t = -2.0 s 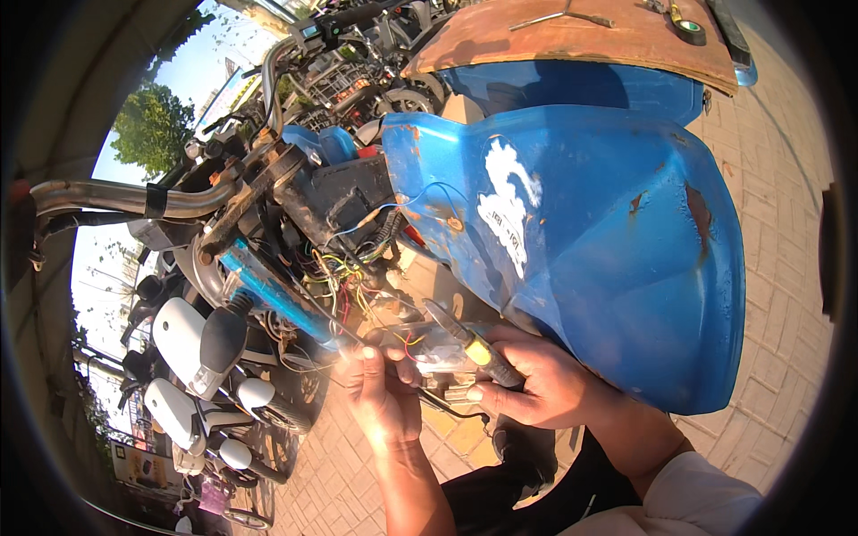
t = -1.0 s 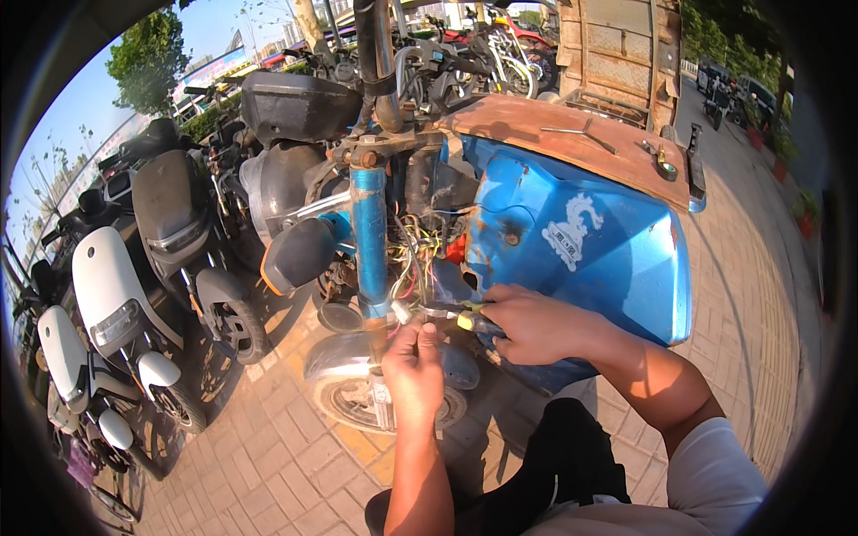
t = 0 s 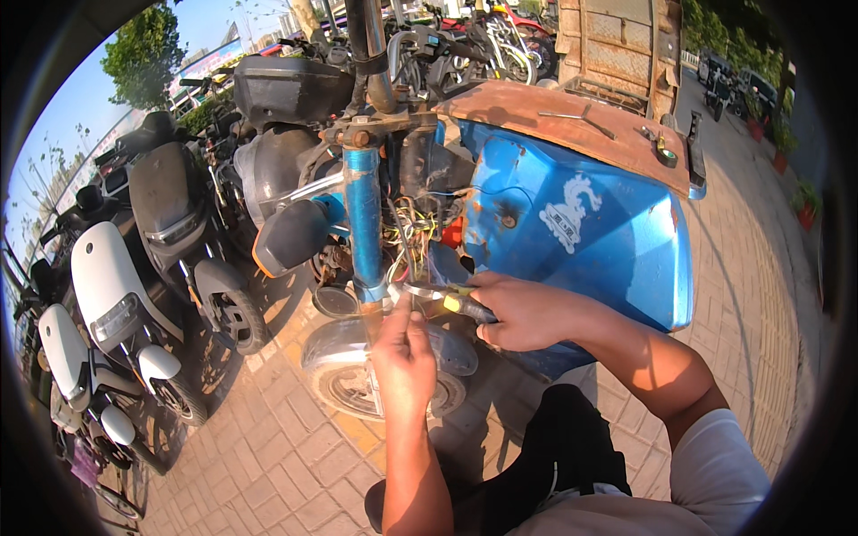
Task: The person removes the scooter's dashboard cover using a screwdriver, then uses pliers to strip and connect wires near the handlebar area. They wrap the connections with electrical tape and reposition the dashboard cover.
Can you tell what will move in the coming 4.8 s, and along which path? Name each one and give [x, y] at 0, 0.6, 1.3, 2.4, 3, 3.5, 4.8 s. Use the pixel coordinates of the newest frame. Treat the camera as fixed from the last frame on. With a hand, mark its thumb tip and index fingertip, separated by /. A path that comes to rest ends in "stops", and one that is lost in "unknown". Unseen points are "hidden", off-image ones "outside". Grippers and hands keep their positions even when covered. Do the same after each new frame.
pliers with yellow and black handles: [457, 299] [460, 301] [467, 305] [503, 336] [483, 282] [494, 279] [495, 281]
dark cable with blue inner wire: [408, 295] [408, 295] [414, 296] [387, 277] [409, 249] [428, 218] [408, 238]
left hand: [415, 313]/[403, 291] [412, 315]/[405, 295] [417, 316]/[411, 299] [397, 288]/[376, 292] [407, 249]/[415, 249] [416, 210]/[436, 212] [396, 231]/[418, 245]
right hand: [487, 332]/[474, 310] [482, 336]/[475, 314] [482, 331]/[482, 300] [490, 363]/[486, 358] [471, 317]/[473, 320] [488, 307]/[494, 282] [513, 306]/[507, 267]

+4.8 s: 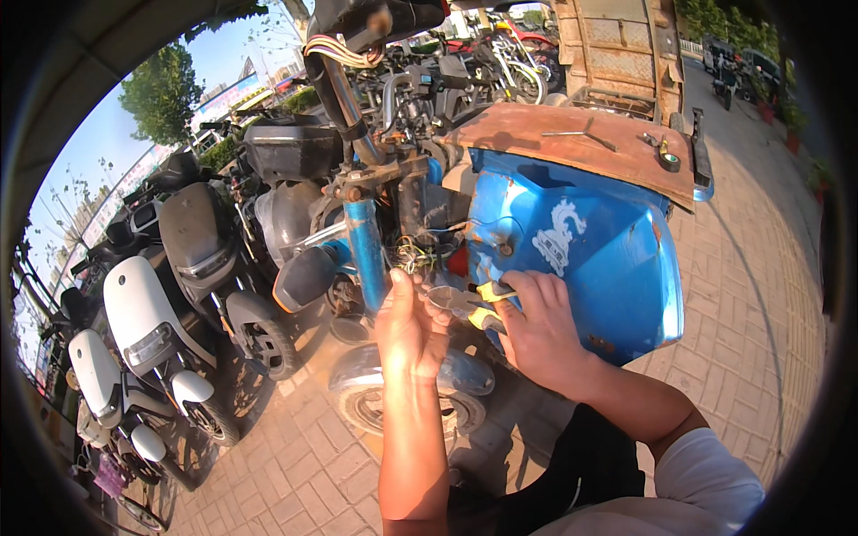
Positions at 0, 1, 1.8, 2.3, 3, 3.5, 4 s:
dark cable with blue inner wire: [405, 275] [418, 275] stops
left hand: [394, 269]/[415, 279] [416, 267]/[431, 278] [416, 272]/[425, 269] [420, 273]/[425, 275] [427, 269]/[425, 271] [415, 268]/[423, 272] [416, 272]/[420, 284]
right hand: [508, 329]/[498, 294] [511, 323]/[511, 303] [520, 320]/[516, 296] [520, 322]/[520, 301] [510, 336]/[509, 307] [513, 329]/[510, 300] [520, 327]/[518, 307]

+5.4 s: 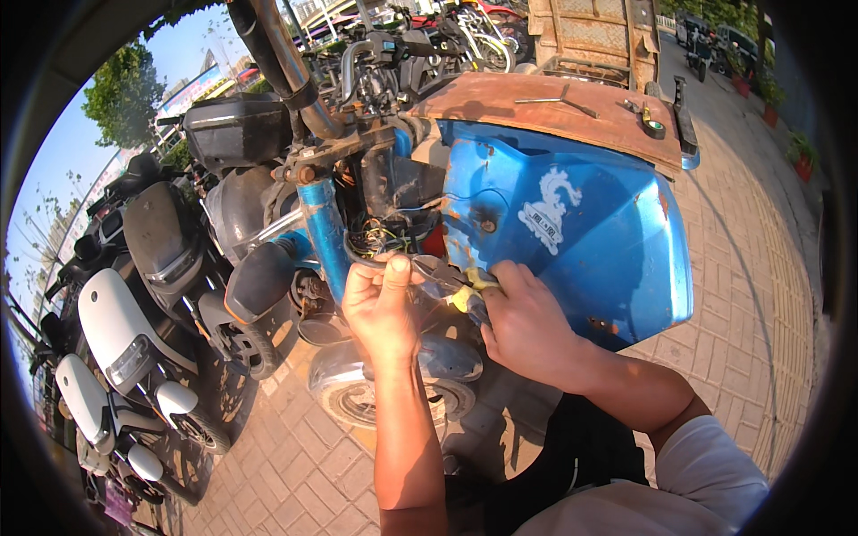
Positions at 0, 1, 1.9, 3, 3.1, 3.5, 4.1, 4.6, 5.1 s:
pliers with yellow and black handles: [472, 291] [457, 303] [443, 311] [444, 279] [443, 278] [444, 271] [452, 263] stops
dark cable with blue inner wire: [395, 265] [389, 250] [363, 236] [370, 244] [371, 245] [371, 242] [377, 238] [383, 237] [385, 237]
left hand: [400, 260]/[394, 261] [372, 240]/[400, 242] [343, 223]/[366, 223] [355, 238]/[366, 229] [355, 238]/[366, 230] [359, 238]/[364, 231] [364, 234]/[368, 230] [372, 230]/[372, 234] [374, 231]/[373, 230]
right hand: [489, 322]/[494, 309] [466, 331]/[461, 312] [451, 344]/[452, 319] [463, 301]/[458, 287] [461, 295]/[458, 283] [464, 288]/[463, 279] [481, 285]/[480, 271] [481, 288]/[484, 276] [483, 293]/[483, 282]

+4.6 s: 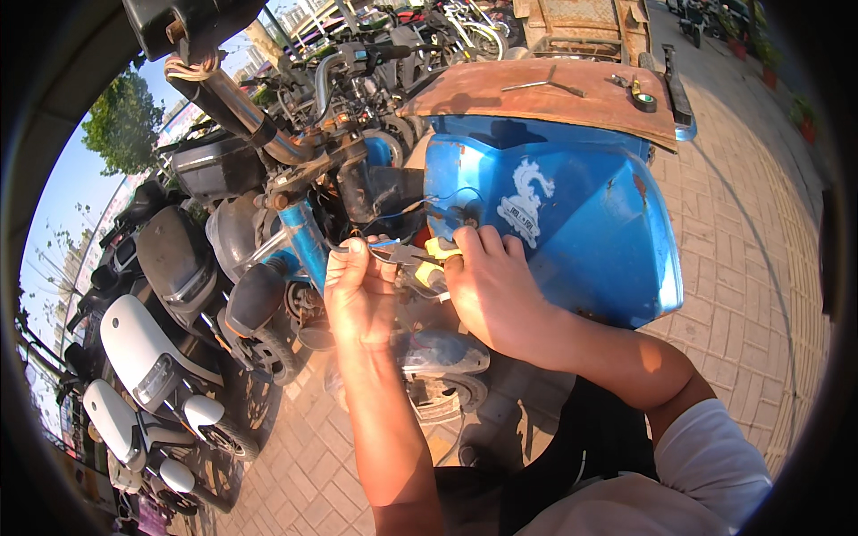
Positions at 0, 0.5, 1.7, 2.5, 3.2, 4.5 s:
pliers with yellow and black handles: [436, 263] [435, 264] [429, 270] [433, 261] [429, 267] [418, 272]
right hand: [465, 287]/[467, 275] [468, 291]/[468, 280] [448, 304]/[452, 288] [465, 298]/[463, 282] [455, 299]/[456, 288] [426, 308]/[431, 280]

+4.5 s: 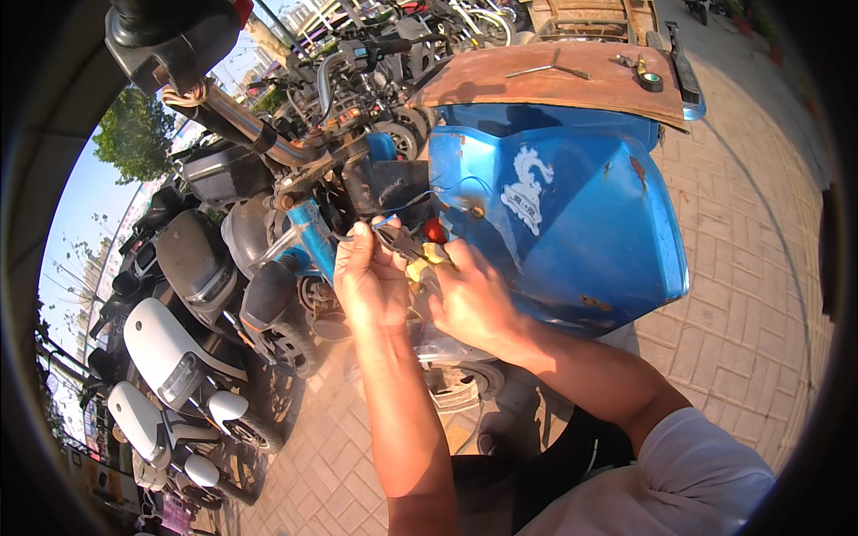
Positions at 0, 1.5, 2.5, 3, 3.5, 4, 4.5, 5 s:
pliers with yellow and black handles: [426, 263] [437, 273] [416, 310] [414, 310] [455, 243] [409, 230] [409, 238] [422, 221]
dark cable with blue inner wire: [367, 229] [371, 227] [360, 256] [356, 244] [380, 246] [374, 235] [375, 233] [383, 253]
left hand: [357, 228]/[366, 226] [356, 219]/[372, 221] [345, 234]/[367, 239] [340, 228]/[360, 231] [367, 235]/[379, 235] [359, 226]/[380, 227] [355, 220]/[377, 222] [368, 240]/[382, 241]
right hand: [435, 298]/[439, 270] [439, 309]/[448, 287] [425, 341]/[435, 324] [432, 338]/[440, 318] [428, 274]/[428, 267] [399, 258]/[387, 241] [401, 266]/[396, 254] [407, 253]/[410, 262]

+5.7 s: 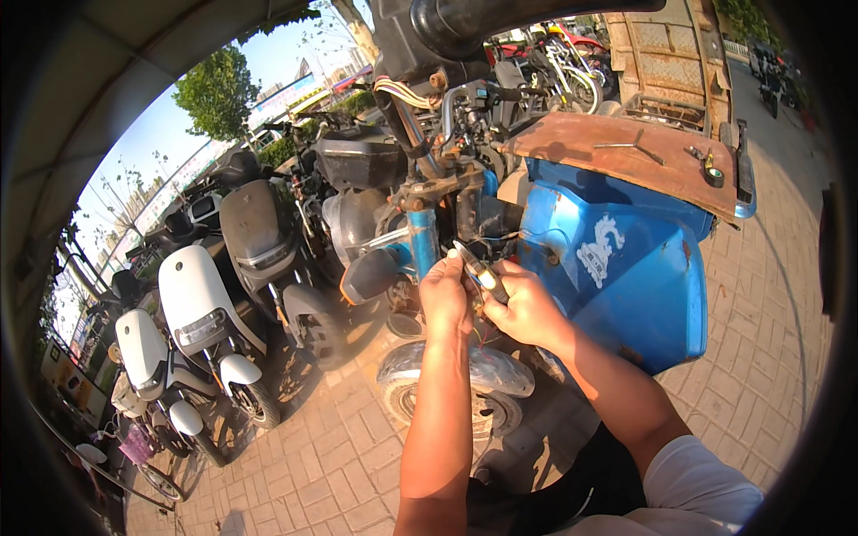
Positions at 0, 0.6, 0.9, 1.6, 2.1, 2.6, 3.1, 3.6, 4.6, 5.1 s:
pliers with yellow and black handles: [488, 280] [502, 260] [496, 263] [527, 332] [516, 315] [496, 294] [493, 296] [488, 303] [480, 309] [547, 463]
dark cable with blue inner wire: [457, 260] [466, 265] [466, 264] [458, 294] [455, 292] [458, 282] [457, 280] [459, 278] [451, 272] [440, 290]
left hand: [453, 249]/[467, 255] [455, 249]/[468, 253] [451, 250]/[464, 254] [463, 301]/[459, 279] [453, 298]/[455, 295] [465, 289]/[466, 284] [468, 286]/[463, 291] [467, 275]/[448, 295] [457, 269]/[446, 293] [439, 302]/[441, 294]
right hand: [484, 302]/[480, 293] [481, 283]/[480, 277] [482, 287]/[477, 277] [519, 349]/[524, 345] [516, 338]/[516, 315] [498, 324]/[501, 291] [496, 324]/[500, 297] [490, 332]/[489, 332] [503, 330]/[494, 338] [551, 455]/[551, 450]

